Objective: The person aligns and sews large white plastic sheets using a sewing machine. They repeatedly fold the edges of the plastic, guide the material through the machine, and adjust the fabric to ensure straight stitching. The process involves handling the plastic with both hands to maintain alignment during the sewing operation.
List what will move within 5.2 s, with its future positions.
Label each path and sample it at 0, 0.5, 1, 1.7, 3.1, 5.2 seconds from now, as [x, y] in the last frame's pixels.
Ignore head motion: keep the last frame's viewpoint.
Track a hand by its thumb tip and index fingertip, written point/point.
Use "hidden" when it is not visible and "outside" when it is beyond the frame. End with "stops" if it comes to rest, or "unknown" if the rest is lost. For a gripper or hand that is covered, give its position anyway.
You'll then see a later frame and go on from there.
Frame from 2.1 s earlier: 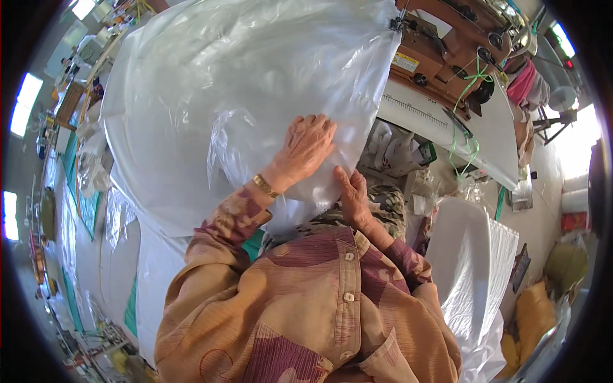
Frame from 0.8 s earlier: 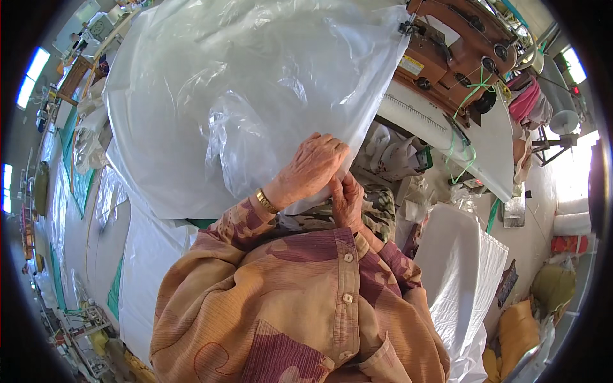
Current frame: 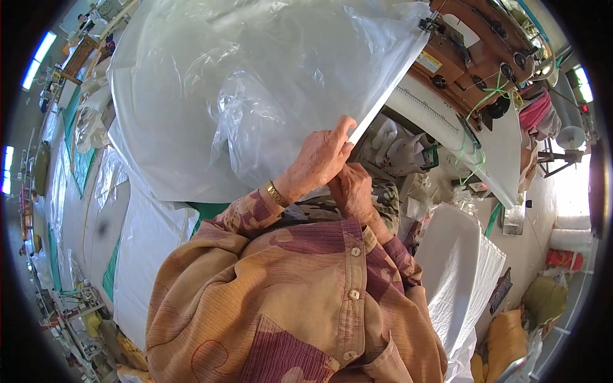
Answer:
large translucent white plastic sheet: [249, 88] [246, 86] [257, 78] [278, 53] [262, 47] [258, 76]
left hand: [351, 145]/[353, 126] [343, 143]/[350, 114] [373, 160]/[386, 146] [369, 151]/[380, 143] [316, 34]/[313, 23] [227, 187]/[234, 183]
right hand: [325, 175]/[330, 169] [415, 70]/[412, 78] [418, 45]/[416, 57] [411, 54]/[409, 70] [424, 56]/[411, 70] [310, 124]/[308, 131]

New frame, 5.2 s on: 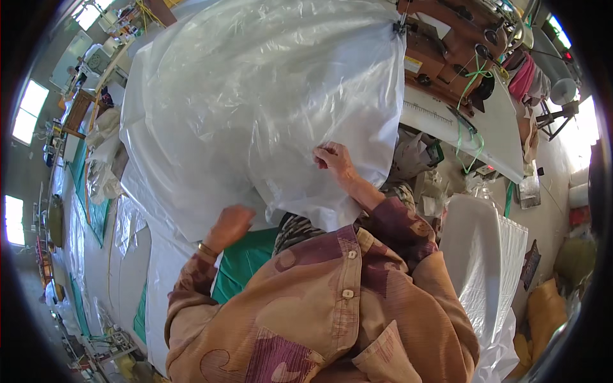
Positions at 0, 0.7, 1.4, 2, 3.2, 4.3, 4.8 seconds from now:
large translucent white plastic sheet: [259, 110] [267, 114] [266, 115] [258, 122] [268, 96] [286, 70] [285, 83]
left hand: [248, 218]/[254, 213] [342, 154]/[334, 143] [354, 162]/[353, 161] [354, 166]/[355, 159] [379, 176]/[388, 162] [385, 82]/[390, 73] [395, 108]/[390, 77]
right hand: [316, 147]/[315, 153] [353, 170]/[357, 161] [353, 185]/[353, 178] [336, 195]/[336, 187] [398, 56]/[398, 67] [397, 63]/[392, 81] [408, 64]/[396, 73]

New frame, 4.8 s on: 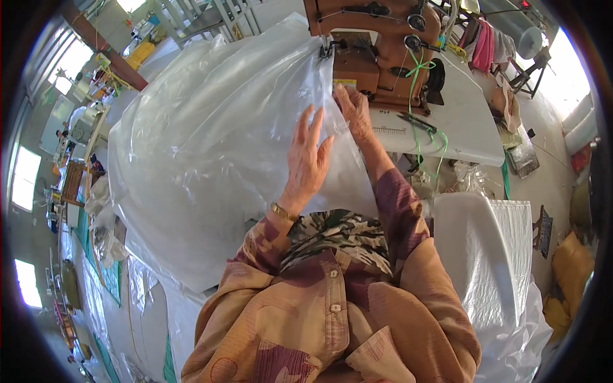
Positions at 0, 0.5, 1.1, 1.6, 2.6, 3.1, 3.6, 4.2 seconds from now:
large translucent white plastic sheet: [225, 148] [227, 154] [227, 167] [231, 175] [244, 173] [234, 162] [228, 170] [225, 182]
left hand: [333, 140]/[319, 111] [292, 187]/[285, 181] [294, 234]/[285, 236] [251, 246]/[248, 242] [346, 197]/[333, 196] [342, 192]/[337, 189] [337, 200]/[333, 201] [335, 206]/[331, 208]
right hand: [339, 87]/[332, 99] [366, 178]/[369, 163] [315, 186]/[306, 184] [323, 212]/[323, 215] [342, 211]/[338, 214] [383, 172]/[389, 168] [337, 222]/[333, 211] [331, 227]/[330, 216]

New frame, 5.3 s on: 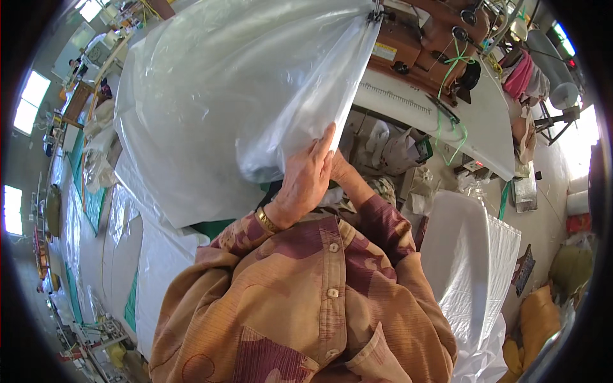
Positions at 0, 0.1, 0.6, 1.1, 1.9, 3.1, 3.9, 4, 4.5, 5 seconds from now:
large translucent white plastic sheet: [239, 98] [237, 94] [244, 80] [249, 68] [252, 67] [229, 86] [219, 85] [218, 84] [211, 67] [219, 71]
left hand: [331, 154]/[333, 123] [326, 154]/[331, 125] [338, 157]/[348, 141] [340, 130]/[348, 120] [355, 71]/[364, 61] [329, 102]/[334, 80] [323, 84]/[327, 68] [321, 80]/[323, 68] [306, 23]/[303, 19] [319, 80]/[318, 68]
right hand: [302, 151]/[302, 139] [302, 146]/[302, 132] [367, 58]/[364, 68] [365, 55]/[366, 63] [372, 50]/[365, 64] [353, 102]/[351, 107] [355, 79]/[350, 84] [356, 76]/[350, 82] [367, 39]/[362, 36] [369, 72]/[365, 64]

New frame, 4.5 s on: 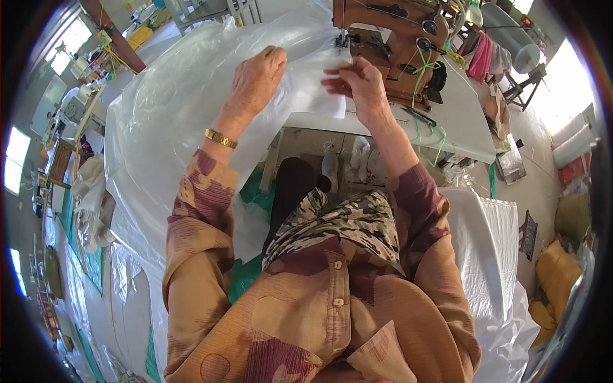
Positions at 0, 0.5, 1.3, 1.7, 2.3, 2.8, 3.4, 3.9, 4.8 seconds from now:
large translucent white plastic sheet: [199, 120] [206, 122] [208, 126] [209, 128] [208, 128] [203, 133] [204, 142] stops
left hand: [283, 64]/[280, 60] [301, 115]/[299, 104] [331, 114]/[336, 106] [335, 120]/[341, 107] [337, 135]/[336, 123] [343, 111]/[350, 112] [342, 110]/[343, 111] [337, 105]/[340, 114] [341, 113]/[341, 110]
right hand: [340, 69]/[335, 67] [346, 99]/[341, 92] [345, 112]/[346, 114] [351, 107]/[340, 113] [349, 106]/[340, 115] [351, 116]/[352, 119] [348, 113]/[353, 122] [352, 111]/[356, 120] [347, 121]/[346, 111]

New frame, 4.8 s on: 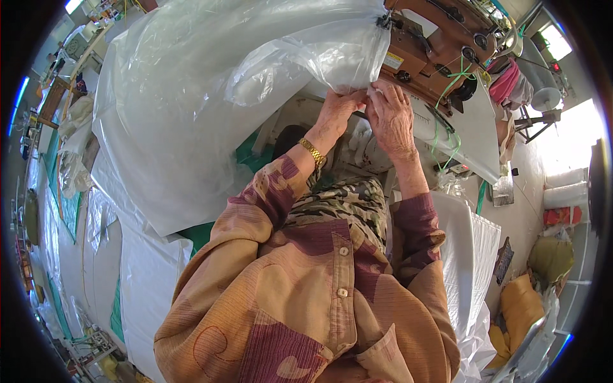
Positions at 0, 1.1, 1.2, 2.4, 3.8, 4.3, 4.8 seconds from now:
large translucent white plastic sheet: [208, 94] [229, 66] [229, 65] [223, 47] [247, 28] [242, 33] [238, 39]
left hand: [366, 92]/[366, 89] [373, 102]/[386, 88] [370, 99]/[381, 87] [374, 40]/[375, 40] [371, 35]/[369, 28] [369, 32]/[365, 29] [370, 31]/[363, 30]
right hand: [371, 102]/[373, 92] [376, 76]/[367, 80] [374, 75]/[365, 79] [383, 48]/[385, 38] [383, 43]/[385, 36] stops

